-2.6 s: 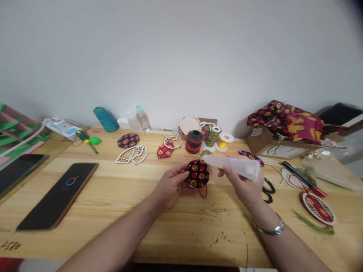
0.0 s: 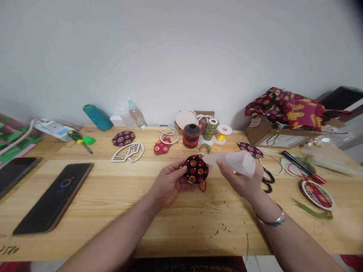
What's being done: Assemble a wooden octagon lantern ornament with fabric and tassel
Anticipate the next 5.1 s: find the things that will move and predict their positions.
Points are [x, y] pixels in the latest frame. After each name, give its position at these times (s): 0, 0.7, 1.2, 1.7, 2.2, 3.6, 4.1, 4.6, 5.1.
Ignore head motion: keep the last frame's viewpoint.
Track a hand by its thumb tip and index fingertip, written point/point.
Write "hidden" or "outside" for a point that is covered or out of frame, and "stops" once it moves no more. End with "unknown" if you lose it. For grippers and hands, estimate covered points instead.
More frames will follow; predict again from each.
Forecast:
translucent white glue bottle: [233, 161] [232, 161] [220, 172] [219, 173] [229, 164] [230, 158] stops
black patterned fabric-covered octagon: [196, 169] [195, 169] [198, 177] [198, 178] [199, 174] [197, 170] [193, 166] [196, 169] [192, 164]
left hand: [190, 167]/[194, 161] [193, 171]/[195, 160] [197, 176]/[200, 166] [198, 176]/[201, 166] [196, 174]/[200, 165] [193, 171]/[197, 162] [189, 168]/[192, 158] [192, 171]/[196, 160] [187, 167]/[191, 156]
right hand: [218, 161]/[230, 174] [218, 164]/[225, 169] [210, 176]/[214, 170] [207, 176]/[211, 170] [216, 167]/[220, 168] [217, 161]/[222, 164] [218, 158]/[224, 165] [218, 160]/[223, 164] [219, 159]/[224, 166]

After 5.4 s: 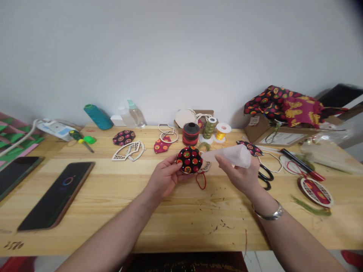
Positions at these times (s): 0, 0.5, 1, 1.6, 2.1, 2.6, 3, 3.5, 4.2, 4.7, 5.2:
translucent white glue bottle: [230, 156] [228, 160] [228, 159] [213, 172] [219, 167] [223, 164] [213, 173] [211, 176] [213, 176] [219, 172] [214, 175]
right hand: [218, 158]/[224, 165] [215, 163]/[223, 169] [216, 161]/[226, 170] [203, 177]/[207, 171] [207, 171]/[216, 171] [211, 167]/[221, 175] [203, 178]/[206, 172] [200, 181]/[201, 171] [201, 181]/[206, 177] [208, 174]/[214, 172] [203, 180]/[208, 173]

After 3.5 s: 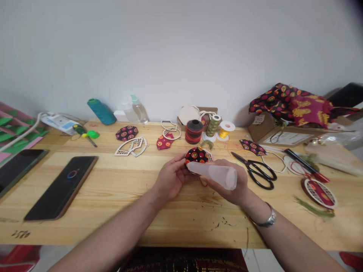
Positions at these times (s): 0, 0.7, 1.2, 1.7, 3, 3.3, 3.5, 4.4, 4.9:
translucent white glue bottle: [215, 174] [217, 174] [223, 170] [219, 173] [221, 170] [224, 168] [227, 165] [230, 160] [223, 165]
black patterned fabric-covered octagon: [196, 158] [193, 157] [190, 154] [193, 155] [191, 154] stops
left hand: [189, 161]/[194, 154] [187, 159]/[191, 151] [183, 157]/[187, 147] [187, 158]/[189, 149] [186, 157]/[189, 148] [184, 157]/[188, 147] [184, 157]/[188, 147] [185, 158]/[189, 149] [183, 156]/[186, 147]
right hand: [203, 178]/[205, 169] [205, 178]/[210, 174] [212, 172]/[218, 170] [207, 177]/[212, 170] [209, 174]/[215, 173] [211, 171]/[218, 171] [213, 170]/[221, 168] [216, 163]/[225, 167] [210, 172]/[217, 169]

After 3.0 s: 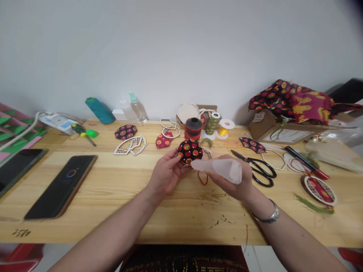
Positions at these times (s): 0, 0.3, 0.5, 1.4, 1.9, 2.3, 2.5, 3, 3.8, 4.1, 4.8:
translucent white glue bottle: [220, 168] [222, 166] [225, 163] [228, 158] [221, 163] [250, 141] [263, 129] [257, 120] [243, 122] stops
black patterned fabric-covered octagon: [190, 152] [189, 152] [188, 152] [190, 153] [188, 152] [188, 153] [189, 153] [204, 176] [185, 151] [183, 149] [182, 149]
left hand: [185, 156]/[188, 146] [183, 155]/[186, 146] [183, 155]/[186, 145] [184, 156]/[188, 148] [182, 155]/[185, 145] [182, 154]/[187, 146] [183, 155]/[187, 146] [198, 172]/[205, 166] [179, 154]/[182, 143] [177, 152]/[180, 141] [175, 152]/[179, 142]
right hand: [208, 172]/[214, 171] [210, 169]/[217, 169] [212, 168]/[220, 165] [215, 161]/[224, 165] [208, 170]/[216, 167] [246, 146]/[237, 144] [264, 137]/[250, 123] [248, 126]/[254, 117] [238, 129]/[243, 123] [219, 147]/[218, 151] [212, 150]/[206, 150]

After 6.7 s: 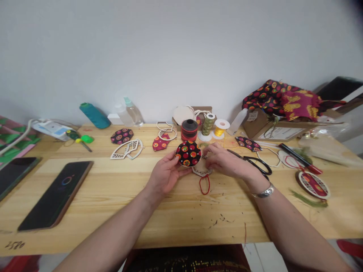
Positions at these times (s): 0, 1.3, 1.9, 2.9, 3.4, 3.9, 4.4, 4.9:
black patterned fabric-covered octagon: [188, 154] [195, 159] [186, 153] [189, 156] [194, 158] stops
wooden octagon lattice frame with red loop and green tassel: [202, 165] [205, 168] [201, 157] [209, 161] [197, 159] stops
left hand: [182, 157]/[185, 148] [189, 160]/[193, 152] [179, 155]/[183, 148] [184, 157]/[188, 149] [189, 159]/[191, 151] stops
right hand: [211, 164]/[209, 171] [209, 165]/[205, 169] [210, 153]/[205, 153] [215, 156]/[215, 153] [206, 156]/[206, 152] [207, 156]/[207, 151] stops

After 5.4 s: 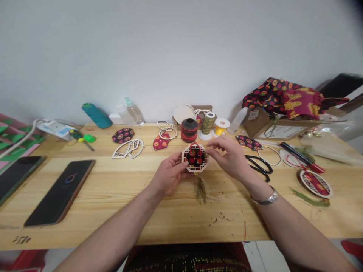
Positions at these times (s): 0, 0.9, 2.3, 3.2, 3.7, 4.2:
left hand: [191, 162]/[193, 152] [189, 161]/[192, 153] [187, 157]/[192, 153] stops
right hand: [206, 149]/[207, 148] [206, 149]/[201, 153] [204, 156]/[202, 158] stops

